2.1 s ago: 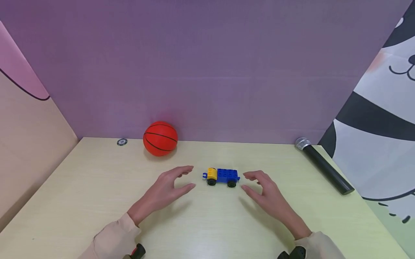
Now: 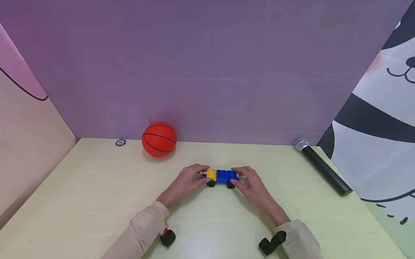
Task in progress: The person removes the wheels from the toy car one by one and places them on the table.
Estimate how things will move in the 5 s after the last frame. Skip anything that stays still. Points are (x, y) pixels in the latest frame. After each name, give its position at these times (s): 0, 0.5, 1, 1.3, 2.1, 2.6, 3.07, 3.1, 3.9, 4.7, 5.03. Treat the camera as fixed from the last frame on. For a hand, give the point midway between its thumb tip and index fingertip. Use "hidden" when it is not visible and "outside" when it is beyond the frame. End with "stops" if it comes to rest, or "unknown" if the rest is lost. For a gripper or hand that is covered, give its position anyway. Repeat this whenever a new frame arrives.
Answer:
blue and yellow toy car: (221, 176) (221, 176) (220, 175) (219, 176) (217, 184) (213, 193) (210, 198) (210, 198) (210, 199) stops
black toy wheel: (231, 185) (230, 185) (230, 185) (230, 186) (229, 192) (225, 198) (223, 200) (223, 200) (222, 187) stops
black toy wheel: (211, 183) (210, 183) (210, 182) (208, 183) (206, 194) (202, 206) (203, 214) (204, 214) (216, 213) stops
left hand: (217, 172) (218, 172) (217, 170) (216, 171) (215, 178) (224, 182) stops
right hand: (238, 173) (238, 174) (239, 173) (239, 174) (236, 180) (231, 185) (228, 187) (228, 187) (230, 183) stops

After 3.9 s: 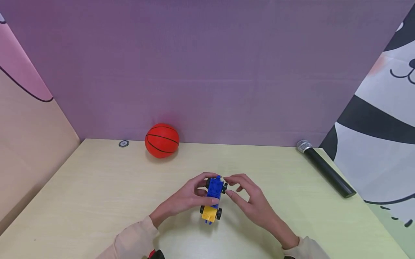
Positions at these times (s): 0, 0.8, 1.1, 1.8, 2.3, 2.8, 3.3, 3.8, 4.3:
black toy wheel: (219, 214) (223, 213) (222, 214) (225, 215) (225, 213) (226, 216) stops

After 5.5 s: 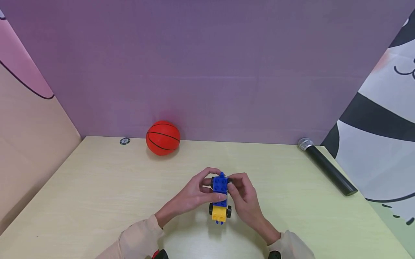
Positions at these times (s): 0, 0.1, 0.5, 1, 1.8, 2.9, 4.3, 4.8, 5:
blue and yellow toy car: (220, 199) (220, 199) (220, 200) (220, 201) (219, 198) (218, 199) (213, 195) stops
black toy wheel: (230, 181) (230, 181) (229, 183) (230, 184) (228, 182) (229, 182) (235, 179) (236, 179) (238, 176)
black toy wheel: (229, 212) (229, 212) (229, 213) (229, 214) (228, 210) (227, 212) (223, 208) stops
left hand: (231, 182) (231, 182) (231, 184) (232, 186) (229, 183) (229, 184) (224, 180) (221, 179) (221, 179)

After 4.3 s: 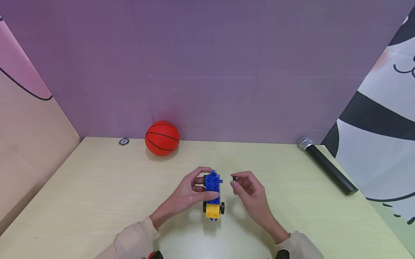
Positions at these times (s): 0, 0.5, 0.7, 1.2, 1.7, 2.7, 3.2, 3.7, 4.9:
black toy wheel: (234, 179) (236, 179) (237, 177) (238, 173) (239, 171) stops
right hand: (239, 179) (240, 178) (241, 177) (243, 173) (243, 170) stops

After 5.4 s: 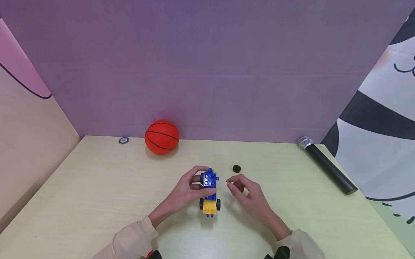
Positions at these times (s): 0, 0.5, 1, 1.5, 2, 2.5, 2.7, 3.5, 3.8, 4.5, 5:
right hand: (236, 183) (225, 196) (224, 196) (224, 195) (226, 196) (228, 199) (227, 196) (227, 199) (228, 199) (227, 195) (227, 199)

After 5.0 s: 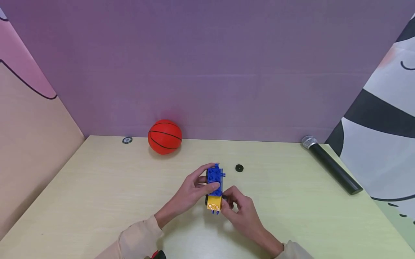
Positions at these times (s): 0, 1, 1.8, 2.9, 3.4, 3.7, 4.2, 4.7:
blue and yellow toy car: (215, 189) (211, 185) (207, 184) stops
black toy wheel: (225, 199) (228, 194) (226, 199) (246, 185) (252, 176) (253, 174) (254, 170) (253, 169)
left hand: (225, 171) (221, 168) (217, 166) stops
right hand: (230, 198) (233, 189) (230, 197) (250, 184) (255, 176) (257, 173) (257, 169) (256, 168)

